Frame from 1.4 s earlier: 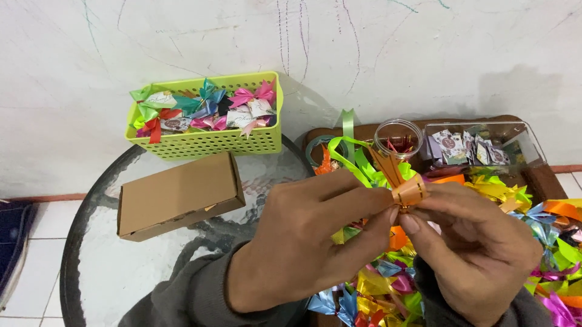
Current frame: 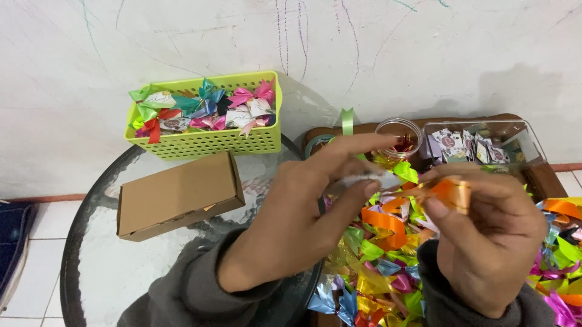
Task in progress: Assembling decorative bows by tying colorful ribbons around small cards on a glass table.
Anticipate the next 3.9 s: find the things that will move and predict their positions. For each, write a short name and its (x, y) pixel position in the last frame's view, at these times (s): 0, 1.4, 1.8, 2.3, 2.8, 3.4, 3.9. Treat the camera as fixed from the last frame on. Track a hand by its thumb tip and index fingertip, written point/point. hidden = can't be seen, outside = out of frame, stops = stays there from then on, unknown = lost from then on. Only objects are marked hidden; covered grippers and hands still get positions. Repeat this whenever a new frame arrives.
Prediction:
peach-orange ribbon bow: (438, 193) (395, 187) (390, 191) (397, 193) (400, 188) (391, 198) (388, 191)
small white card with script lettering: (368, 183) (388, 201) (366, 201) (375, 206) (382, 210) (362, 234) (368, 224)
left hand: (377, 186)/(393, 136) (384, 198)/(386, 121) (373, 194)/(385, 125) (382, 199)/(392, 175) (382, 202)/(402, 182) (390, 211)/(392, 192) (389, 201)/(391, 188)
right hand: (432, 198)/(453, 184) (414, 191)/(409, 177) (414, 199)/(415, 184) (404, 207)/(425, 180) (405, 215)/(405, 183) (389, 219)/(399, 202) (396, 209)/(401, 173)

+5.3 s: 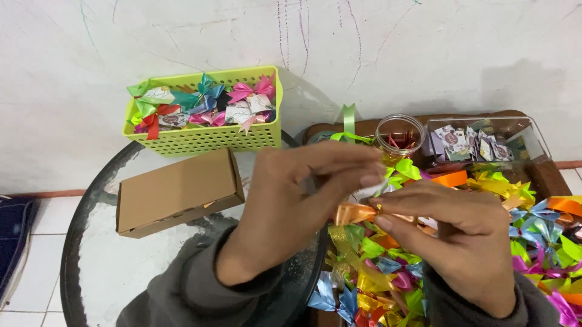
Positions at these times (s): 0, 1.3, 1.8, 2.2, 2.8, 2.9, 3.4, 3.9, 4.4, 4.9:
peach-orange ribbon bow: (373, 213) (377, 193) (382, 192) (395, 193) (407, 191) (407, 190) (411, 202) (389, 215) (380, 216) (383, 226)
small white card with script lettering: (368, 189) (388, 185) (390, 185) (379, 184) (386, 217) (386, 216) (388, 223) (382, 227) (378, 240) (380, 250)
left hand: (371, 173)/(381, 155) (373, 189)/(395, 160) (375, 193)/(396, 164) (379, 196)/(401, 164) (385, 203)/(391, 180) (386, 202)/(394, 181) (389, 215)/(391, 198) (387, 195)/(396, 200) (380, 198)/(387, 203) (384, 208)/(382, 214)
right hand: (380, 219)/(381, 203) (380, 199)/(381, 193) (381, 197)/(380, 191) (385, 195)/(395, 187) (400, 196)/(427, 168) (399, 197)/(426, 165) (401, 208)/(436, 174) (389, 216)/(401, 199) (382, 218)/(390, 205) (380, 236)/(387, 212)

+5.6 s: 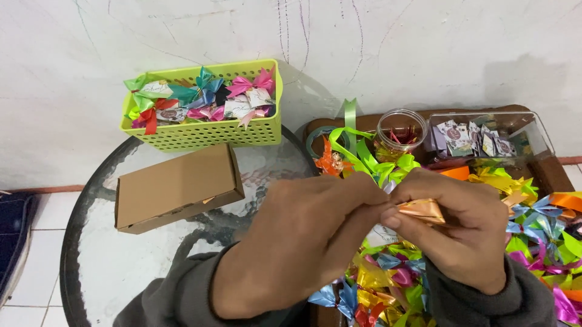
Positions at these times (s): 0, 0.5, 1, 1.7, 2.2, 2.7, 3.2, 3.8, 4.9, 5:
peach-orange ribbon bow: (414, 211) (421, 194) (412, 211) (383, 194) (382, 192) (380, 190) (383, 193) (384, 188) stops
small white card with script lettering: (380, 235) (381, 234) (383, 234) (373, 215) (381, 217) (382, 215) (382, 217) (382, 212) stops
left hand: (381, 205)/(378, 209) (389, 221)/(396, 206) (387, 215)/(395, 206) (374, 197)/(376, 203) (372, 192)/(375, 200) (372, 187)/(357, 209) (377, 190)/(376, 206) (374, 189)/(374, 207) (372, 183)/(366, 203) (374, 182)/(363, 208)
right hand: (385, 213)/(392, 201) (397, 201)/(400, 185) (378, 215)/(392, 200) (377, 198)/(385, 190) (384, 198)/(385, 193) (384, 196)/(381, 188) (383, 200)/(391, 195) (385, 194)/(383, 189) stops

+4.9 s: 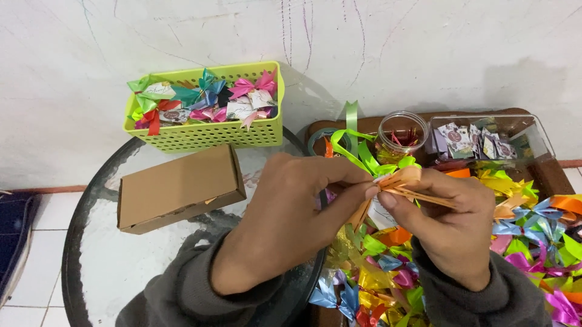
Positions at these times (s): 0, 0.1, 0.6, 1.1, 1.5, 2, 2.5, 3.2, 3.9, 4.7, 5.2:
peach-orange ribbon bow: (385, 185) (385, 185) (385, 182) (375, 184) (367, 179) (365, 170) (368, 166) (365, 140) (358, 133) (323, 145) (304, 150)
small white card with script lettering: (383, 213) (383, 212) (382, 210) (374, 205) (372, 202) (373, 192) (371, 188) (366, 163) (354, 154) (319, 159) (304, 164)
brown cardboard box: (181, 189) (181, 189) (181, 189) (181, 189) (181, 189) (181, 189) (181, 189) (178, 189) (141, 177) stops
left hand: (373, 182)/(368, 203) (375, 181)/(364, 207) (375, 184)/(370, 192) (371, 191)/(362, 199) (366, 182)/(361, 194) (363, 175)/(352, 190) (368, 174)/(369, 170) (243, 194)/(200, 167) (195, 196)/(172, 169) (334, 234)/(336, 215) (333, 234)/(336, 217)
right hand: (384, 193)/(383, 186) (384, 193)/(385, 188) (387, 192)/(381, 187) (379, 192)/(369, 185) (374, 192)/(386, 168) (380, 193)/(385, 159) (378, 183)/(367, 173) (378, 171)/(385, 188) (367, 166)/(364, 184) (327, 171)/(326, 181) (313, 171)/(314, 176)

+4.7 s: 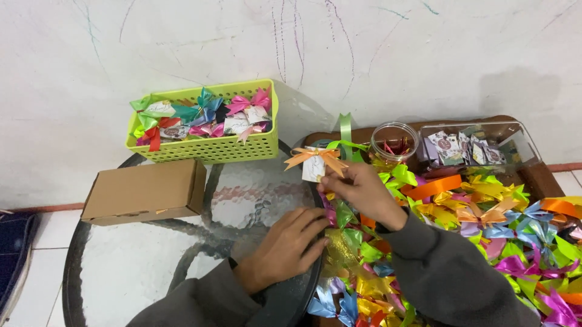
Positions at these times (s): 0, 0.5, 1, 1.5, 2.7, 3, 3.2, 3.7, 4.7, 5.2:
peach-orange ribbon bow: (317, 154) (299, 160) (275, 154) (277, 160) (273, 162) (272, 162) (267, 163) (267, 163) (268, 155) (266, 153)
small white card with script lettering: (314, 168) (300, 173) (277, 164) (278, 175) (273, 176) (272, 177) (268, 177) (269, 177) (270, 166) (270, 164)
right hand: (322, 180)/(321, 189) (309, 180)/(310, 185) (284, 169)/(287, 166) (284, 177)/(289, 183) (287, 191)/(278, 179) (282, 188)/(276, 181) (278, 190)/(277, 185) (281, 172)/(276, 161) (289, 158)/(286, 144) (286, 158)/(284, 145)

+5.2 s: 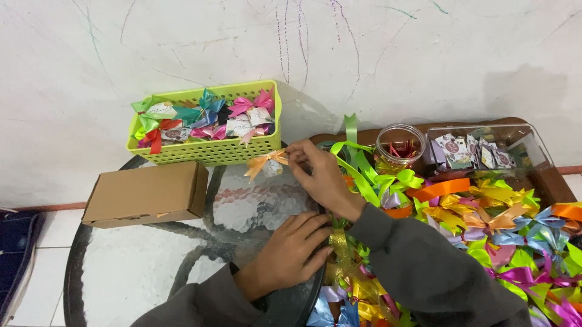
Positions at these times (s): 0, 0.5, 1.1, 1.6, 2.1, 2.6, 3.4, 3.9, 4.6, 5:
small floral card with purple back: hidden hidden hidden hidden hidden hidden (485, 134) (390, 204) (354, 222) (364, 237)
left hand: (332, 250)/(335, 232) (334, 250)/(334, 233) (333, 249)/(337, 231) (332, 250)/(336, 231) (332, 250)/(336, 232) (332, 250)/(336, 232) (332, 251)/(336, 232) (337, 243)/(340, 224) (356, 218)/(340, 235) (360, 228)/(365, 228)
right hand: (288, 163)/(287, 150) (287, 166)/(289, 149) (297, 164)/(300, 147) (366, 170)/(364, 166) (484, 148)/(483, 145) (486, 168)/(488, 137) (510, 137)/(499, 111) (408, 214)/(403, 212) (375, 253)/(375, 227) (378, 252)/(376, 228)

